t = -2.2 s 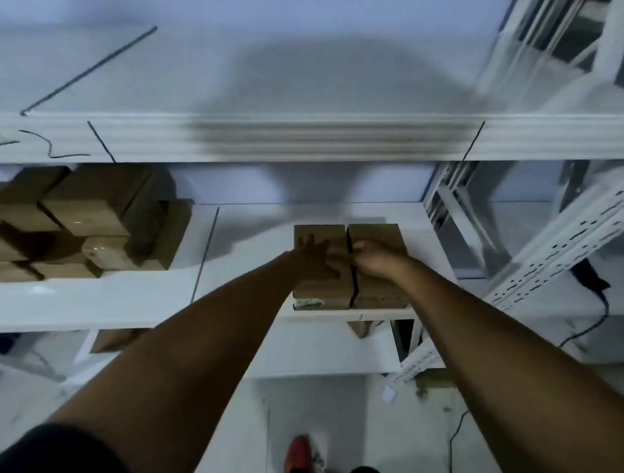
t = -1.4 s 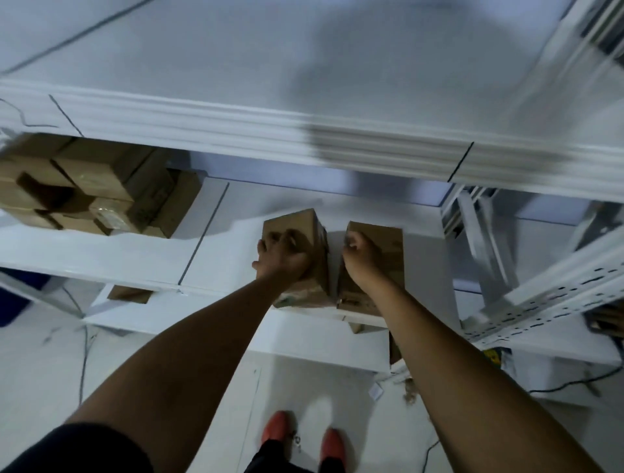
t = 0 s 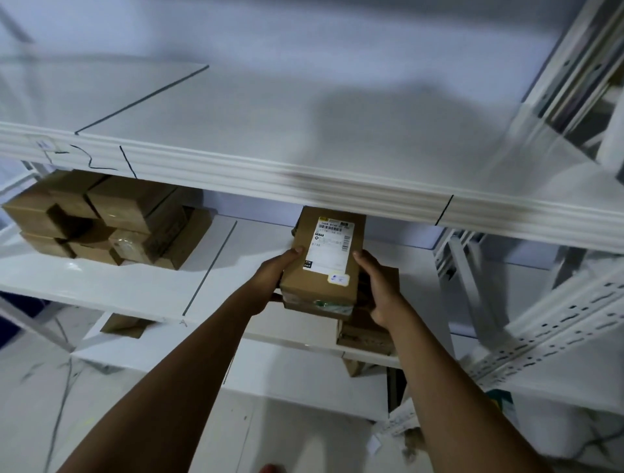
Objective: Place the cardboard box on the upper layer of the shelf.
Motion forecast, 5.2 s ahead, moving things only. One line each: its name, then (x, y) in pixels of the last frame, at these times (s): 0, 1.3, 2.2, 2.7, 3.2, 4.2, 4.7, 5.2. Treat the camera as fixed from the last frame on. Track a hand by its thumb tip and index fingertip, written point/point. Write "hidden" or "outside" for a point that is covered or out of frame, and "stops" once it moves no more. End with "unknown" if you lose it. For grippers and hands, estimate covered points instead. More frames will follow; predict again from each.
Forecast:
cardboard box with green and white tape: (324, 261) (23, 232) outside outside outside outside outside outside
left hand: (300, 246)/(303, 259) outside outside outside outside outside outside outside
right hand: (351, 252)/(345, 255) outside outside outside outside outside outside outside

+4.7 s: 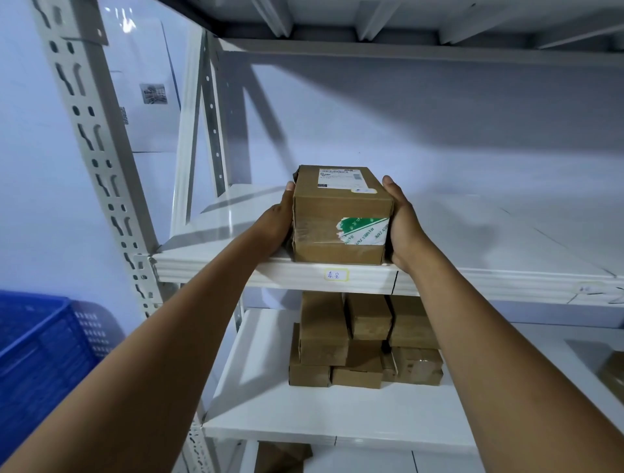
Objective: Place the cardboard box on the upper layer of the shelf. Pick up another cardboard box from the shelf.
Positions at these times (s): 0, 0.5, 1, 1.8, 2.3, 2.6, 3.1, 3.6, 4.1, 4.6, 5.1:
cardboard box with handwritten numbers: (614, 375) (614, 375) (614, 375) (614, 375) (614, 375) outside outside outside outside outside outside
left hand: (293, 172)/(312, 210) (261, 175)/(270, 194) (382, 233)/(366, 222) outside outside outside outside outside outside outside outside
right hand: (384, 180)/(349, 199) (417, 181)/(407, 189) (586, 263)/(528, 259) outside outside outside outside outside outside outside outside

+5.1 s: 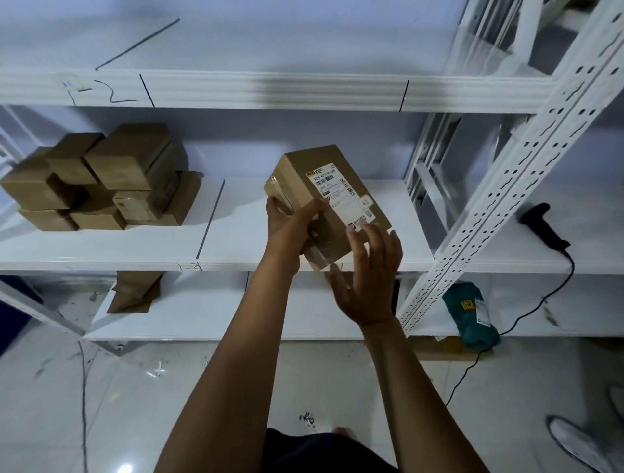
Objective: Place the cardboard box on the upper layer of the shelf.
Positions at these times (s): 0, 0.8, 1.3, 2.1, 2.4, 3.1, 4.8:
cardboard box with handwritten numbers: (327, 202) (325, 204) (325, 179) (330, 165) (321, 163) (137, 57) hidden
left hand: (324, 202)/(287, 194) (290, 223)/(280, 180) (274, 208)/(267, 142) (270, 186)/(267, 123) (262, 180)/(258, 117) (51, 98)/(85, 81) unknown
right hand: (332, 259)/(351, 228) (367, 241)/(358, 215) (372, 227)/(363, 191) (376, 220)/(365, 173) (362, 215)/(354, 173) (161, 80)/(176, 82) unknown

